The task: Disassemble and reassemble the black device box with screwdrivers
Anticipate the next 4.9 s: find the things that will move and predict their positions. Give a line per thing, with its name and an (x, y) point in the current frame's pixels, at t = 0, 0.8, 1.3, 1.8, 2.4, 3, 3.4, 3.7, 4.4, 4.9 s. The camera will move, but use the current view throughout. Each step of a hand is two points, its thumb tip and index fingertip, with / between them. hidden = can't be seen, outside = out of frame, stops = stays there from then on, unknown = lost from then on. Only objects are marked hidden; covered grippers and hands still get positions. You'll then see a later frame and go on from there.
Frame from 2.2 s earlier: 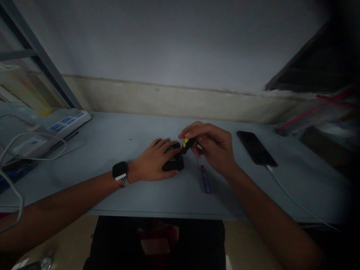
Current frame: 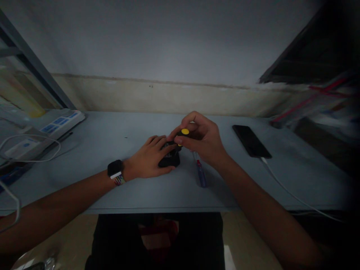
black and yellow screwdriver: (182, 140) (183, 139) (182, 139) (180, 136) (180, 137) (180, 137) (180, 136) (181, 137) (187, 133) (186, 134)
black device box base with circuit board: (170, 157) (170, 158) (170, 158) (170, 158) (170, 158) (170, 158) (169, 158) (169, 158) (163, 156) (163, 156)
black device box cover with label: (170, 153) (170, 154) (170, 154) (170, 154) (170, 153) (169, 154) (169, 154) (169, 154) (162, 151) (162, 151)
left hand: (174, 168)/(177, 147) (174, 169)/(177, 146) (175, 168)/(177, 148) (174, 169)/(178, 147) (174, 168)/(178, 147) (174, 168)/(176, 147) (174, 168)/(178, 148) (174, 168)/(178, 147) (171, 158)/(171, 155) (169, 158)/(170, 157)
right hand: (173, 142)/(182, 129) (173, 140)/(182, 128) (181, 132)/(172, 129) (179, 133)/(171, 126) (174, 138)/(176, 129) (171, 143)/(181, 130) (179, 135)/(170, 125) (182, 135)/(171, 124) (189, 126)/(179, 118) (189, 127)/(180, 120)

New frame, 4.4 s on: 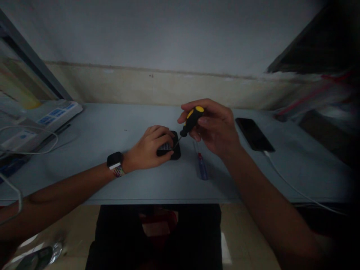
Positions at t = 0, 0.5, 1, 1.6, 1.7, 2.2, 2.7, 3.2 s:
black and yellow screwdriver: (190, 124) (189, 124) (192, 119) (190, 120) (190, 120) (191, 120) (183, 123) (175, 126)
left hand: (172, 151)/(172, 148) (170, 150)/(171, 150) (153, 135)/(153, 135) (122, 133)/(123, 133) (123, 132)/(124, 132) (123, 127)/(124, 128) (145, 155)/(154, 134) (163, 166)/(168, 137)
right hand: (193, 116)/(182, 108) (192, 117)/(182, 109) (198, 109)/(189, 102) (195, 111)/(187, 103) (196, 110)/(188, 103) (196, 111)/(187, 103) (186, 115)/(180, 108) (176, 124)/(171, 114)

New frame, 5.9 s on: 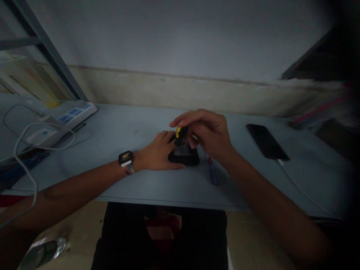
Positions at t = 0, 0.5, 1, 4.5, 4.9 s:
right hand: (186, 122)/(180, 125) (175, 135)/(184, 125) (188, 127)/(176, 130) (171, 135)/(179, 126) (183, 127)/(170, 123)

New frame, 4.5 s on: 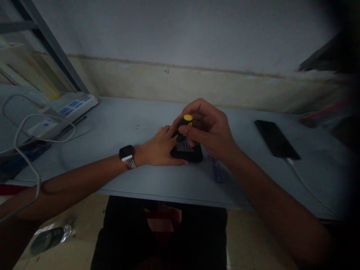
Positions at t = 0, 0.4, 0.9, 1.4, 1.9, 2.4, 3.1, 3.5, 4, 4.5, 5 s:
black and yellow screwdriver: (183, 128) (184, 129) (189, 125) (216, 125) (211, 134) stops
blue and red screwdriver: (217, 166) (217, 166) (217, 166) (217, 166) (217, 166) (214, 173) (199, 200) (197, 196) (185, 181) (188, 198) (182, 194)
black device box base with circuit board: hidden (187, 153) (187, 152) (185, 151) (183, 152) stops
right hand: (174, 129)/(183, 120) (188, 121)/(173, 116) (195, 114)/(180, 111) (206, 114)/(207, 114) (206, 125)/(211, 122) (212, 172)/(209, 162) (201, 191)/(196, 187) (202, 189)/(196, 184) (187, 170)/(182, 159) (193, 195)/(191, 186) (188, 199)/(188, 191)

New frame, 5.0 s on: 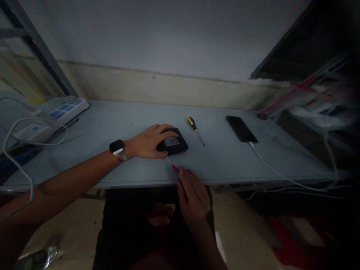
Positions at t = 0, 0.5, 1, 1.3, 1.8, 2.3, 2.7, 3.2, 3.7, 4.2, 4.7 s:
blue and red screwdriver: (176, 173) (174, 169) (174, 168) (180, 170) (186, 171) (185, 171) (188, 170) (199, 172) (201, 170) stops
right hand: (181, 181)/(180, 171) (177, 179)/(175, 170) (175, 175)/(173, 166) (182, 174)/(178, 167) (188, 176)/(184, 168) (188, 173)/(182, 168) (189, 173)/(183, 170) (197, 171)/(196, 165) (200, 170)/(198, 164) (203, 171)/(201, 165) (203, 171)/(201, 165)

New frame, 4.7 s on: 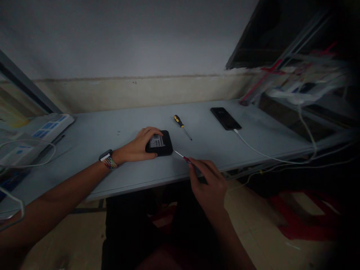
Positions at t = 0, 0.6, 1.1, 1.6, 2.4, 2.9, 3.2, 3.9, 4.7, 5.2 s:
blue and red screwdriver: (191, 164) (187, 161) (190, 149) (188, 146) (186, 147) (186, 145) (186, 144) stops
black device box cover with label: (159, 142) (158, 142) (159, 141) (158, 141) (159, 141) (157, 138) (156, 128) (147, 119) (161, 120) (153, 119)
left hand: (155, 154)/(163, 137) (154, 155)/(162, 138) (155, 155)/(163, 138) (154, 154)/(162, 138) (155, 154)/(161, 136) (158, 148)/(160, 133) (150, 127)/(159, 124) (130, 109)/(144, 111) (127, 116)/(133, 111) (114, 140)/(117, 123)
right hand: (191, 164)/(188, 159) (187, 161)/(184, 157) (190, 151)/(183, 149) (184, 147)/(181, 147) (185, 148)/(182, 141) (173, 144)/(164, 136) (169, 130)/(163, 130) (152, 110)/(153, 114) (165, 113)/(166, 117) (156, 111)/(156, 113)

